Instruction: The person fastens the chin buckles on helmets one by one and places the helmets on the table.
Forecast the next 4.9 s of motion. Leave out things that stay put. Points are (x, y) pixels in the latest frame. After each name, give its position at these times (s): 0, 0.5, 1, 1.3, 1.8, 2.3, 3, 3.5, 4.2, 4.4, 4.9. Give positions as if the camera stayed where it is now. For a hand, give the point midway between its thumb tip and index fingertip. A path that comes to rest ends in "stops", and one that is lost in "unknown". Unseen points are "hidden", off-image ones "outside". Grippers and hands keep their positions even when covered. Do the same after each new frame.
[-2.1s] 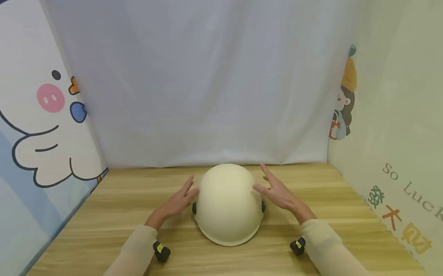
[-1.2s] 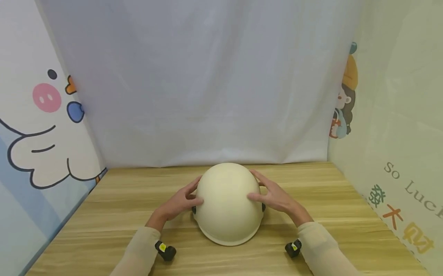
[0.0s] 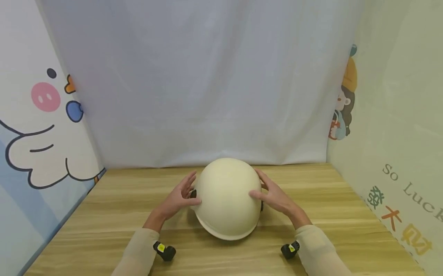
cream helmet with chin strap: (228, 199) (227, 198) (227, 196) (228, 195) (228, 194) (231, 193) (232, 192) (232, 191) (233, 189) stops
left hand: (197, 182) (198, 178) (198, 177) (197, 176) (194, 176) (194, 176) (201, 175) (201, 172) (200, 168) stops
right hand: (246, 177) (247, 175) (237, 177) (239, 176) (242, 173) (243, 173) (247, 172) (247, 170) (249, 168) stops

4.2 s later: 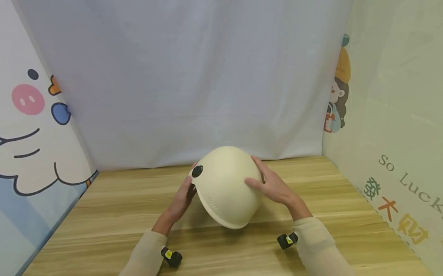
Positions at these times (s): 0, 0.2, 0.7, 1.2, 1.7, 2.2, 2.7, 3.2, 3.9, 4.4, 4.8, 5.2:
cream helmet with chin strap: (228, 187) (228, 186) (228, 184) (229, 184) (228, 183) (230, 182) (231, 181) (233, 180) (235, 179) (232, 180) (225, 183) (225, 182)
left hand: (194, 167) (194, 166) (194, 166) (201, 170) (202, 172) (207, 176) (207, 174) (203, 170) (203, 174) (210, 180) (204, 175) (197, 169)

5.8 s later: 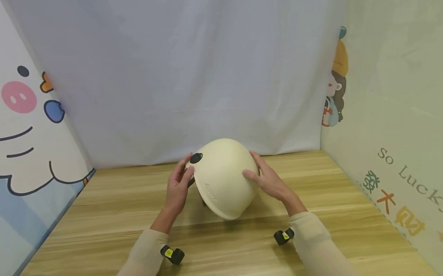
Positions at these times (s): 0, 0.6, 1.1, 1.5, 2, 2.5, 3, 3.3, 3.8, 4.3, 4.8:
left hand: (190, 159) (196, 163) (198, 165) (201, 170) (201, 168) (200, 166) (196, 161) (202, 168) (205, 176) (204, 177) (197, 178)

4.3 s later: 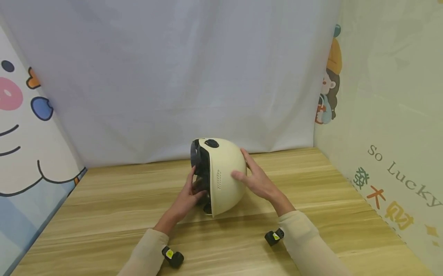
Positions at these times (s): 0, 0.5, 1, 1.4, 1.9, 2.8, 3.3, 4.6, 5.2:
left hand: (199, 175) (193, 176) (197, 183) (201, 185) (200, 190) (195, 184) (195, 182) (190, 173) (192, 176)

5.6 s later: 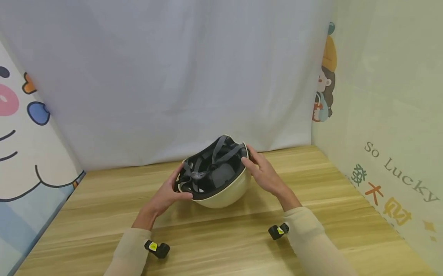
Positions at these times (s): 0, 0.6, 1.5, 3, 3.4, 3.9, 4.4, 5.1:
left hand: (187, 175) (182, 170) (187, 171) (185, 165) (195, 164) (198, 168) (198, 172) (195, 174)
right hand: (241, 150) (242, 156) (239, 161) (218, 161) (210, 164) (209, 173) (210, 177) (217, 179)

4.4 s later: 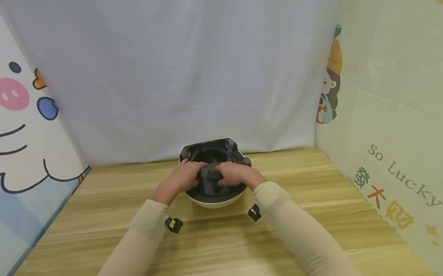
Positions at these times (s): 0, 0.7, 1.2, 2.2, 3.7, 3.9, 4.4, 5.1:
left hand: (201, 171) (199, 172) (198, 171) (202, 161) (202, 160) (203, 160) (203, 162) (204, 168)
right hand: (213, 176) (220, 178) (216, 177) (216, 174) (211, 162) (210, 163) (208, 164) (208, 167)

